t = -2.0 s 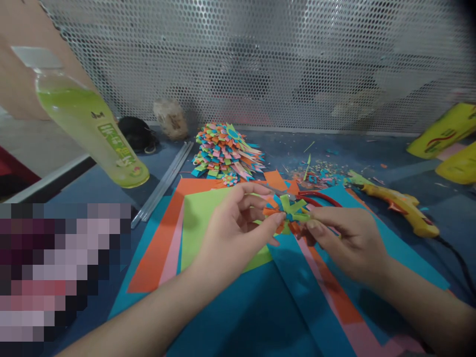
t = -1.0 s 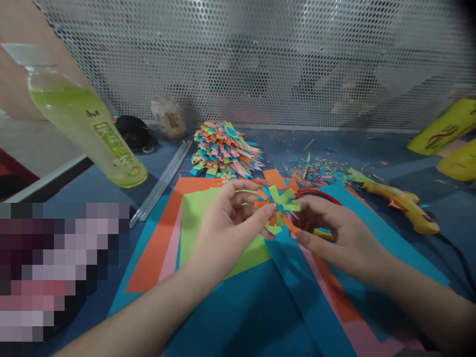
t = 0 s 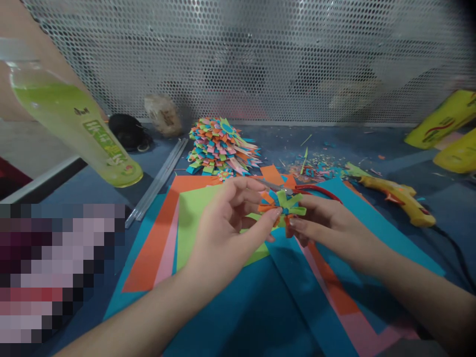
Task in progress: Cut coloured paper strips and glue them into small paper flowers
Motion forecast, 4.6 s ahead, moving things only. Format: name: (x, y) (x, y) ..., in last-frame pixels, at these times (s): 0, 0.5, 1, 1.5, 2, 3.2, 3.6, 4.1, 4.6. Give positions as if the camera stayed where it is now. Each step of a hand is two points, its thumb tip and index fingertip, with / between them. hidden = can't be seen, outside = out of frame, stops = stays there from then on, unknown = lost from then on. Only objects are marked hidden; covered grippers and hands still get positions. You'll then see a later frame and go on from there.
multicoloured paper flower: (283, 210) (285, 212) (285, 212) (285, 212) (284, 210) (284, 211) (277, 206) (286, 213) (286, 227)
left hand: (280, 211)/(264, 193) (284, 213)/(268, 195) (284, 215)/(268, 196) (284, 214)/(267, 194) (283, 212)/(265, 194) (283, 211)/(266, 194) (271, 204)/(263, 195) (257, 185)/(258, 192) (274, 206)/(269, 184)
right hand: (283, 222)/(287, 226) (285, 223)/(282, 228) (287, 225)/(277, 228) (287, 226)/(284, 228) (288, 226)/(289, 232) (286, 228)/(284, 232) (297, 216)/(284, 189) (285, 222)/(290, 230) (286, 235)/(284, 242)

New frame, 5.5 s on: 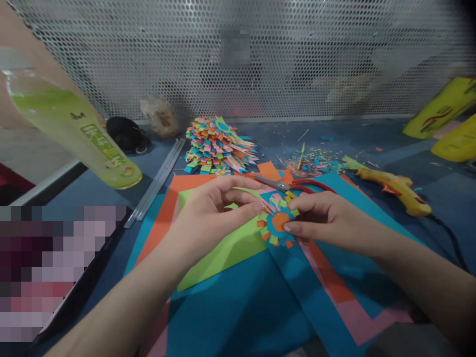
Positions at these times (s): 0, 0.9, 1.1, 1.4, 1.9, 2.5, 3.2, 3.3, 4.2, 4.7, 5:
multicoloured paper flower: (280, 221) (279, 221) (280, 211) (278, 211) (277, 215) (257, 208) (267, 206) (264, 208) (275, 252) stops
left hand: (266, 203)/(264, 190) (273, 199)/(261, 179) (285, 220)/(269, 186) (282, 221)/(269, 194) (282, 225)/(270, 197) (259, 217)/(262, 187) (260, 212)/(269, 183) (260, 213)/(264, 179) (277, 235)/(274, 189) (279, 226)/(270, 167) (277, 217)/(261, 160)
right hand: (281, 230)/(278, 234) (278, 230)/(278, 234) (280, 220)/(284, 227) (301, 182)/(286, 196) (305, 196)/(302, 196) (286, 201)/(282, 189) (295, 198)/(282, 198) (298, 195)/(282, 194) (292, 206)/(297, 214) (280, 222)/(290, 234) (279, 221)/(291, 238)

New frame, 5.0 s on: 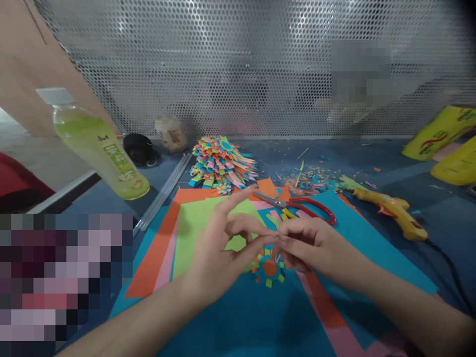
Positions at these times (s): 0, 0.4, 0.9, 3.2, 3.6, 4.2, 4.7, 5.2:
left hand: (269, 237)/(255, 186) (279, 250)/(253, 180) (274, 233)/(248, 185) unknown
right hand: (272, 240)/(283, 258) (271, 242)/(283, 262) (277, 239)/(270, 230) (254, 259)/(251, 259) (259, 267)/(277, 267) (279, 218)/(265, 230) (285, 203)/(262, 228) (295, 197)/(260, 209)

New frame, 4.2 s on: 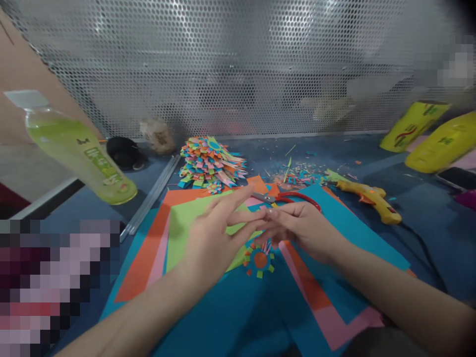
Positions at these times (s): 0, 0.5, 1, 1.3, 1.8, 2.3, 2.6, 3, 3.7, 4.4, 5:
multicoloured paper flower: (260, 259) (260, 259) (260, 259) (260, 259) (260, 259) (260, 259) (260, 259) (260, 259) (259, 261) (257, 258) (253, 244)
left hand: (261, 221)/(255, 187) (255, 214)/(243, 170) (263, 227)/(278, 197) (260, 221)/(263, 185) (251, 213)/(224, 155) (255, 223)/(271, 192) (250, 214)/(236, 178) (258, 227)/(262, 194) (261, 275)/(261, 220) (253, 267)/(264, 223) (257, 252)/(261, 210)
right hand: (264, 211)/(253, 224) (271, 198)/(249, 222) (280, 191)/(247, 205) (285, 186)/(244, 202) (270, 203)/(244, 213) (288, 187)/(242, 205) (287, 185)/(244, 202) (263, 232)/(247, 217) (271, 263)/(269, 272) outside (301, 265)/(301, 264)

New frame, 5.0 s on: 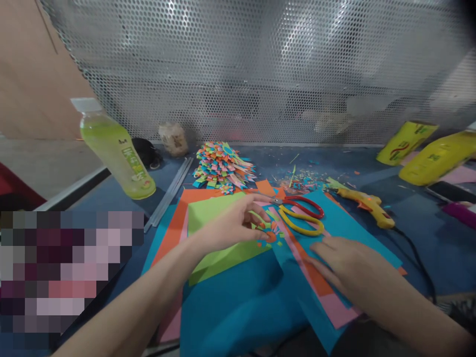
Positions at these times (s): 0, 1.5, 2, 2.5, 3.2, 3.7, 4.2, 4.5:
multicoloured paper flower: (269, 234) (263, 219) (265, 221) (264, 219) (260, 213) (257, 208) (257, 206) (254, 204)
left hand: (273, 240)/(274, 206) (266, 219)/(260, 200) (268, 223)/(260, 202) (266, 220)/(260, 201) (264, 215)/(258, 198) (258, 209)/(253, 195) (255, 207)/(250, 192) (253, 204)/(248, 191)
right hand: (309, 255)/(308, 256) (311, 232)/(297, 224) (331, 253)/(325, 259) (366, 301)/(338, 275) (362, 323)/(339, 306) (295, 290)/(277, 259) unknown

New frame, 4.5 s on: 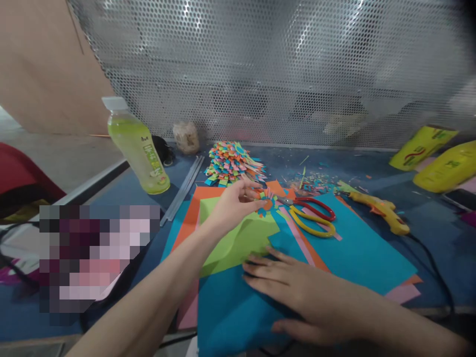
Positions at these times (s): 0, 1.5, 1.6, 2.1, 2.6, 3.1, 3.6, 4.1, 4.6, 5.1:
multicoloured paper flower: (267, 202) (266, 198) (261, 194) (266, 192) (277, 199) (274, 234) stops
red and yellow scissors: (299, 208) (299, 208) (299, 208) (299, 208) (299, 208) (299, 208) (301, 205) (318, 182) (322, 169) (316, 181)
small orange paper piece: (275, 187) (275, 187) (275, 187) (275, 187) (275, 187) (275, 187) (275, 187) (277, 188) (276, 194) (290, 196)
left hand: (266, 202)/(261, 190) (265, 196)/(257, 189) (259, 191)/(251, 183) (265, 190)/(254, 180) (257, 191)/(252, 186) (254, 216)/(240, 195) (280, 197)/(269, 173) (283, 195)/(261, 156) (281, 193)/(285, 168) (294, 186)/(286, 186)
right hand: (276, 334)/(243, 284) (356, 315)/(322, 291) (348, 309)/(310, 249) (273, 207)/(270, 187) (282, 207)/(284, 207) (285, 241)/(281, 227) (310, 216)/(305, 205) (320, 191)/(328, 188) (326, 183)/(331, 175) (302, 195)/(315, 184)

